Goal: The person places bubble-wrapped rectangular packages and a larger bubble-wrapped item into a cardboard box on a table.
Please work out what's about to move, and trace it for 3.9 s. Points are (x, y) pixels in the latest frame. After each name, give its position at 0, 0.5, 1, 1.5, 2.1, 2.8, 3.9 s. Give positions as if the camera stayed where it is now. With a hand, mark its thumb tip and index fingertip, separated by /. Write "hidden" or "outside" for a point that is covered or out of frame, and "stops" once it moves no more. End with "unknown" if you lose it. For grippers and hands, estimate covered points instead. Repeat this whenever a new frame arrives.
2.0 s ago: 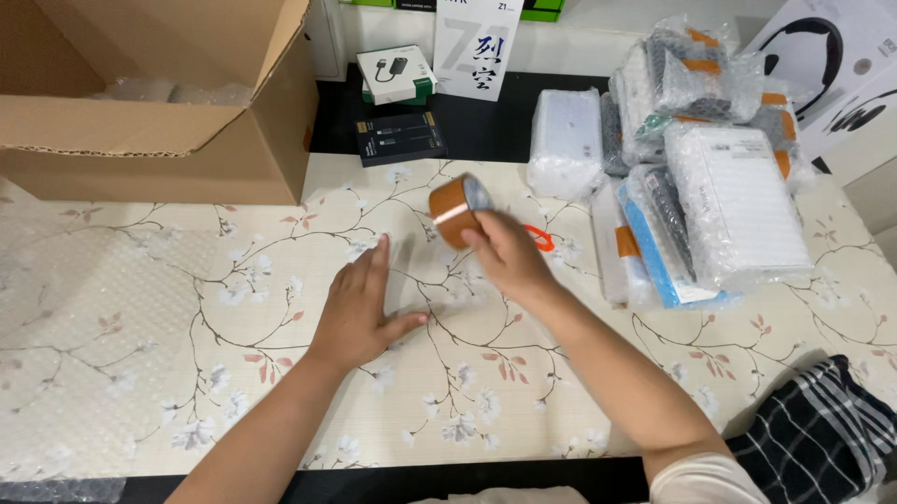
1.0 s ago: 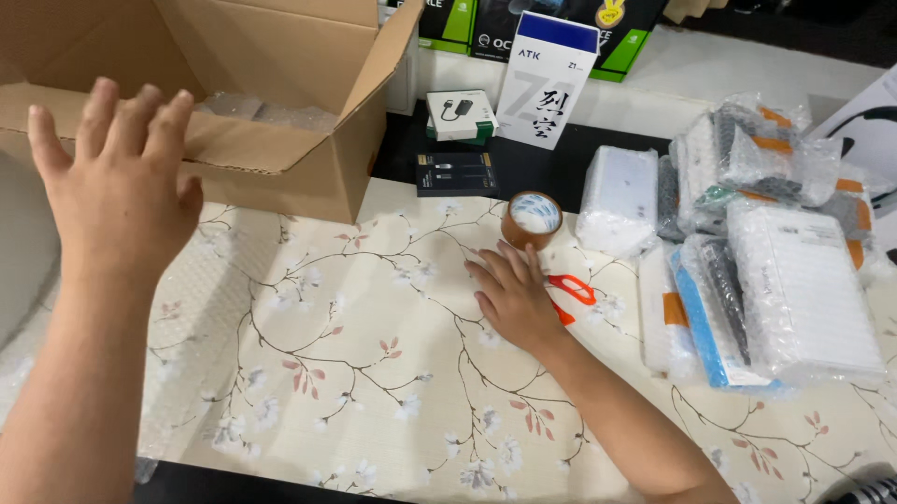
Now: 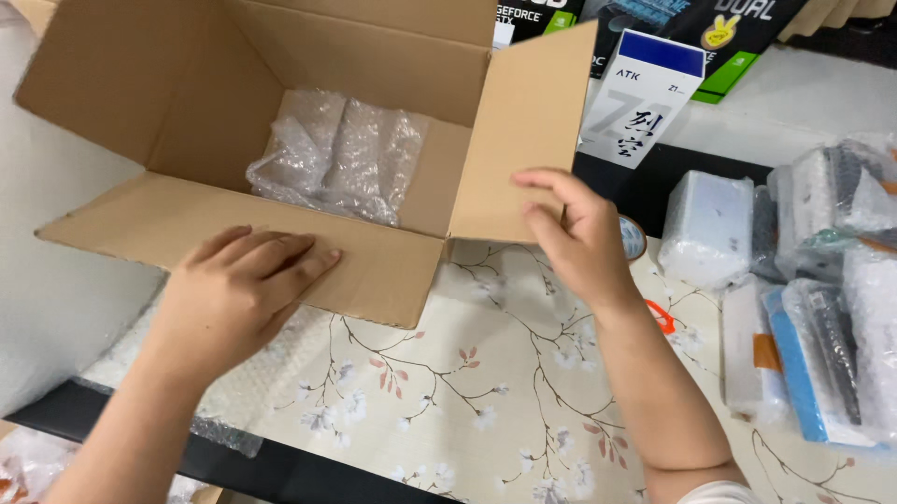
open cardboard box: (322, 161) (327, 150) (357, 170) (353, 186) (353, 186) (353, 186) (327, 208)
loose bubble wrap pieces: (336, 158) (336, 158) (336, 158) (345, 197) (368, 208) (373, 113) (500, 89)
left hand: (304, 269)/(333, 252) (236, 262)/(301, 239) (320, 223)/(334, 218) (402, 255)/(368, 193) (420, 251)/(384, 242) (392, 141)/(403, 141) (342, 345)/(299, 288)
right hand: (533, 207)/(516, 182) (516, 218)/(502, 216) (547, 231)/(554, 192) (513, 260)/(516, 210) (534, 262)/(529, 232) (535, 199)/(579, 128) (512, 150)/(500, 117)

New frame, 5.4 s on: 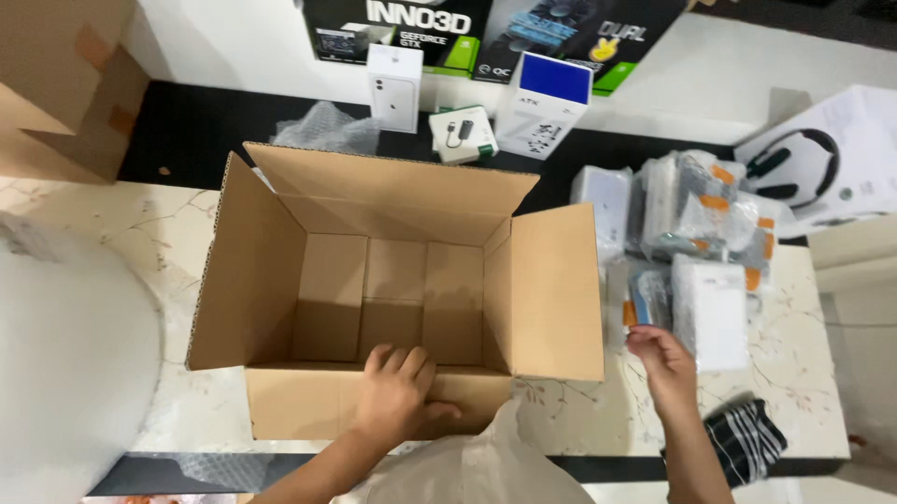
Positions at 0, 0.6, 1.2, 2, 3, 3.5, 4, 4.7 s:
open cardboard box: (392, 287) (452, 327) (438, 327) (437, 317) (432, 310) (434, 319) stops
flat white bubble-wrapped package: (711, 312) (710, 301) (573, 306) (366, 300) (371, 307) stops
left hand: (461, 415)/(424, 372) (456, 379)/(429, 338) (332, 336)/(233, 277) (323, 336)/(281, 289) (322, 336)/(289, 289) (324, 344)/(309, 297) (321, 346)/(317, 296) (326, 346)/(321, 295)
right hand: (635, 341)/(632, 335) (689, 336)/(752, 308) (645, 352)/(541, 298) (362, 312)/(377, 297) (431, 346)/(408, 291) (697, 220)/(747, 202) (695, 214)/(762, 201) (719, 269)/(792, 260)

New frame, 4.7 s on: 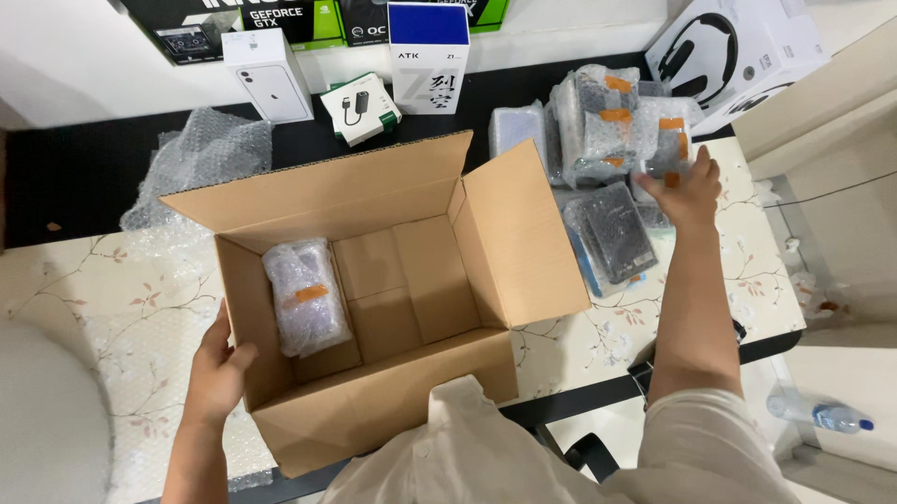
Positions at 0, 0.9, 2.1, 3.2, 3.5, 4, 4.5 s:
gray and white bubble-wrapped package with orange tape: (664, 141) (382, 291) (358, 274) stops
thick white bubble-wrapped box: (519, 130) (519, 130) (519, 130) (519, 130) (517, 130) (504, 124) (591, 97)
left hand: (247, 348)/(233, 297) (252, 345)/(227, 301) (250, 345)/(222, 301) (248, 354)/(249, 314) (242, 355)/(249, 312) (244, 351)/(235, 294) (251, 348)/(225, 303)
right hand: (637, 176)/(707, 149) (391, 329)/(401, 261) (347, 316)/(359, 255) (581, 133)/(580, 123) (510, 159)/(513, 152) (527, 134)/(529, 146) (638, 161)/(598, 107)

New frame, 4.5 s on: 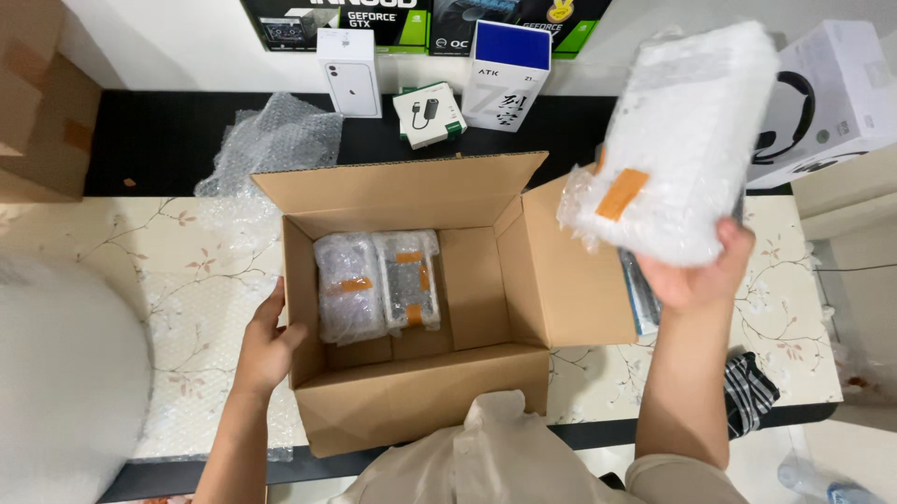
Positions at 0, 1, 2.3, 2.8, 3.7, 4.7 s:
thick white bubble-wrapped box: (680, 143) (380, 328) (375, 348) (398, 346) (377, 338) (377, 347)
left hand: (300, 330)/(281, 283) (299, 330)/(278, 286) (355, 363)/(363, 330) (369, 377)/(368, 329) (354, 381)/(344, 325) (345, 394)/(339, 330)
right hand: (727, 213)/(687, 154) (411, 349)/(382, 300) (386, 373)/(350, 330) (403, 289)/(425, 276) (418, 287)/(416, 278) (346, 300)/(366, 284)

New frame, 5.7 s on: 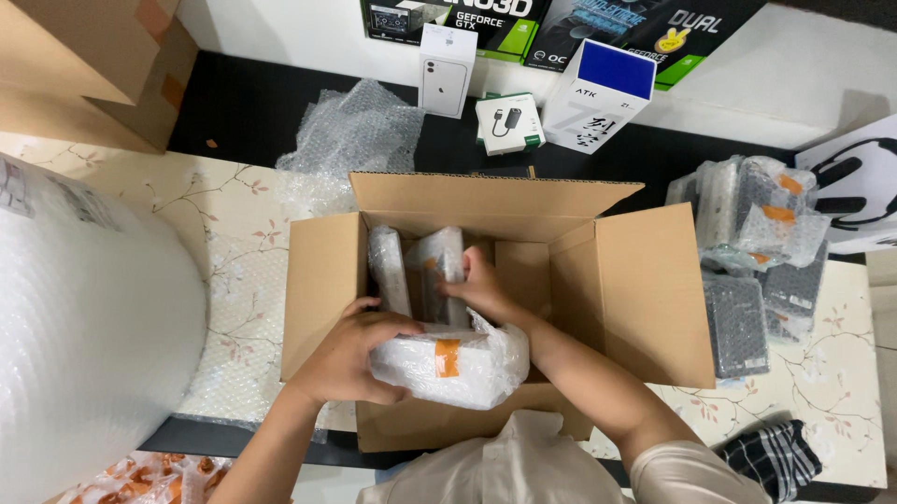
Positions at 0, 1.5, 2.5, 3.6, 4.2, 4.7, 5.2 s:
open cardboard box: (479, 297) (479, 297) (479, 297) (499, 306) (512, 306) (509, 305) (505, 303)
flat white bubble-wrapped package: (388, 272) (378, 259) (373, 259) (409, 259) (422, 271) stops
gray and white bubble-wrapped package with orange tape: (439, 273) (413, 270) (404, 260) (446, 262) (456, 262) stops
thick white bubble-wrapped box: (448, 364) (457, 291) (443, 281) (487, 302) (481, 289) (494, 296) (494, 296)
left hand: (406, 396)/(421, 337) (425, 306)/(386, 265) (453, 324)/(428, 265) (484, 344)/(470, 274) (492, 357)/(499, 303) (506, 364)/(527, 302) (510, 367)/(520, 296)
right hand: (432, 285)/(458, 268) (442, 281)/(468, 260) (444, 265)/(460, 239) (684, 343)/(730, 299) (702, 371)/(746, 329) (609, 312)/(631, 253) (582, 243)/(580, 224)

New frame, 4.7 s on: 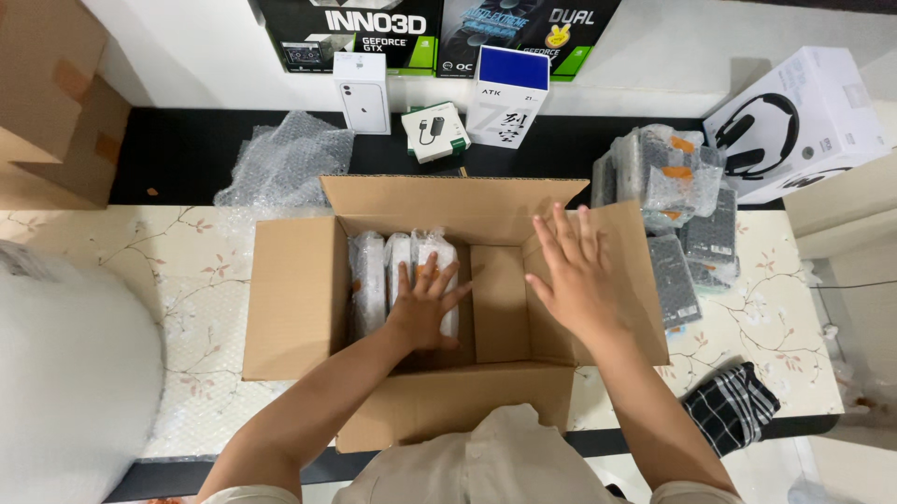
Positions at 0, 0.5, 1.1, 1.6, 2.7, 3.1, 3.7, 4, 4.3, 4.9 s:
small dark bubble-wrapped package with orange tape: (680, 183) (680, 183) (680, 183) (680, 183) (695, 160) (773, 317) (737, 311) (737, 311) (737, 311) hidden
bubble-wrapped white and green charger box: (652, 157) (652, 157) (652, 157) (652, 157) (652, 157) (652, 157) (652, 157) (667, 163) (809, 274) (752, 324)
left hand: (456, 348)/(468, 286) (460, 350)/(461, 282) (465, 340)/(462, 273) stops
right hand: (531, 276)/(537, 218) (511, 224)/(507, 207) (513, 224)/(506, 217) (536, 230)/(534, 195) (696, 177)/(736, 185) (753, 331)/(792, 358) (670, 213)/(722, 195) (645, 190)/(709, 173) (768, 294)/(826, 303) (666, 199)/(696, 195)

